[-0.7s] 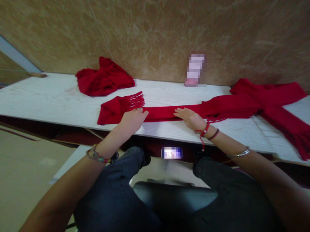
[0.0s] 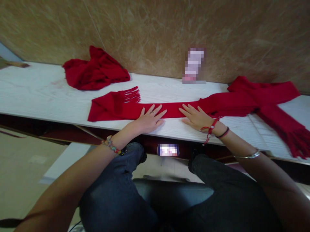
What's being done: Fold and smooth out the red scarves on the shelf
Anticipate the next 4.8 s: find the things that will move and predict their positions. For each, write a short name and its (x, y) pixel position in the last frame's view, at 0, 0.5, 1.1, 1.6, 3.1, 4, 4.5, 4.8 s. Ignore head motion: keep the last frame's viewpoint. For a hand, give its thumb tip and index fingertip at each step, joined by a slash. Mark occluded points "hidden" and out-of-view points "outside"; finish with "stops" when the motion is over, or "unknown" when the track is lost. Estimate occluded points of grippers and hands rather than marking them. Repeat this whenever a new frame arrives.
long red fringed scarf: (170, 110) (173, 110) (179, 109) (182, 109) (179, 109) (178, 108) (199, 79) (231, 80)
left hand: (164, 120)/(166, 111) (171, 118)/(172, 109) (174, 118)/(176, 110) unknown
right hand: (181, 120)/(178, 110) (181, 118)/(181, 107) (199, 116)/(201, 102) (191, 123)/(196, 110) (187, 109)/(185, 111) (182, 113)/(181, 115) (212, 80)/(206, 79) (266, 66)/(257, 60)

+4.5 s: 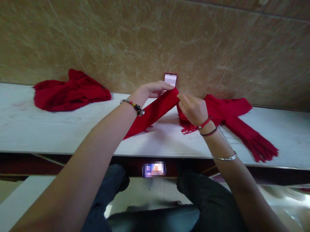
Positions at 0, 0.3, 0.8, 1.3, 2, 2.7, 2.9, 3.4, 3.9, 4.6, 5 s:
long red fringed scarf: (172, 100) (198, 99) (202, 117) (202, 118) (194, 120) (192, 124) (193, 124) (188, 125) (185, 124) (178, 126) (175, 126)
left hand: (176, 90)/(176, 92) (206, 77)/(206, 81) (196, 118)/(202, 108) (196, 117)/(204, 108) (195, 124)/(202, 113) (200, 128)/(206, 117) (189, 132)/(197, 115) (160, 125)/(167, 117) (153, 119)/(154, 116) (139, 114)/(138, 114) (135, 112)/(137, 108)
right hand: (181, 101)/(177, 100) (218, 90)/(213, 85) (218, 111)/(213, 104) (224, 110)/(218, 103) (205, 109)/(203, 105) (206, 114)/(202, 110) (206, 115)/(203, 111) (195, 119)/(191, 113) (189, 119)/(184, 111) (178, 125)/(173, 121) (181, 122)/(174, 114)

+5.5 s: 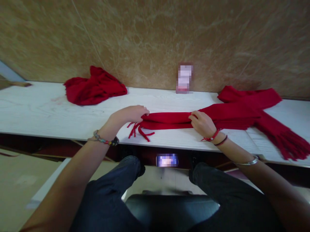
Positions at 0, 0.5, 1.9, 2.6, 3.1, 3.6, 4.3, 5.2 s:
left hand: (140, 118)/(146, 118) (142, 126)/(143, 127) (166, 137)/(159, 131) (170, 140)/(165, 125) (163, 118)/(167, 113) (151, 116)/(163, 113) (147, 118)/(160, 114) (178, 128)/(178, 119)
right hand: (192, 119)/(189, 120) (191, 122)/(184, 120) (188, 126)/(181, 124) (190, 128)/(182, 127) (191, 122)/(182, 119) (189, 122)/(182, 118) (189, 122)/(182, 119) (181, 128)/(181, 117)

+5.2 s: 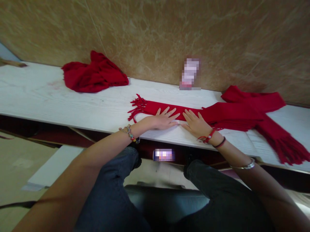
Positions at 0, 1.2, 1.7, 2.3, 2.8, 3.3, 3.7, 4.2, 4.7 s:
long red fringed scarf: (193, 115) (190, 115) (191, 116) (192, 114) (191, 114) (191, 114) (190, 114) (188, 114) (187, 113)
left hand: (178, 124)/(179, 115) (154, 107)/(152, 101) (166, 113)/(165, 105) (160, 114)/(157, 107) (161, 113)/(161, 107) (162, 115)/(161, 108) (162, 110)/(161, 112) (166, 108)/(165, 105) (175, 108)/(175, 108)
right hand: (181, 124)/(183, 114) (189, 119)/(189, 110) (169, 119)/(170, 110) (180, 121)/(182, 113) (177, 121)/(178, 113) (178, 120)/(176, 113) (185, 120)/(175, 116) (183, 118)/(178, 117) (183, 117)/(181, 117)

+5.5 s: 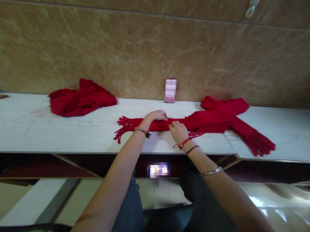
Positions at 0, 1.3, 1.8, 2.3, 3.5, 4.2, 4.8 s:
long red fringed scarf: (173, 124) (213, 120) (212, 122) (211, 120) (147, 121) (145, 123) (150, 128)
left hand: (166, 120)/(167, 120) (212, 120)/(211, 109) (202, 118)/(211, 112) (218, 126)/(216, 110) (145, 128)/(149, 115) unknown
right hand: (171, 127)/(170, 128) (230, 114)/(222, 107) (230, 116)/(224, 111) (232, 116)/(222, 110) (160, 115)/(155, 108) (163, 113)/(158, 107) (159, 112)/(154, 110)

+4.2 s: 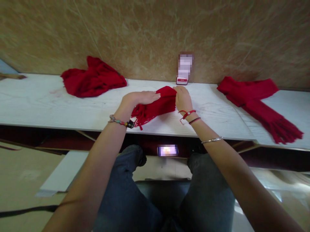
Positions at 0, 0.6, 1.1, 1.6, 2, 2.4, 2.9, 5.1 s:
long red fringed scarf: (156, 105) (162, 111) (160, 111) (168, 105) (167, 101) (169, 98) (168, 98) (165, 101)
right hand: (176, 95)/(171, 89) (172, 93)/(166, 92) (164, 105)/(163, 107) (181, 104)/(173, 97) (176, 103)/(171, 91) (184, 108)/(182, 97) (178, 111)/(178, 109) (174, 107)/(173, 101)

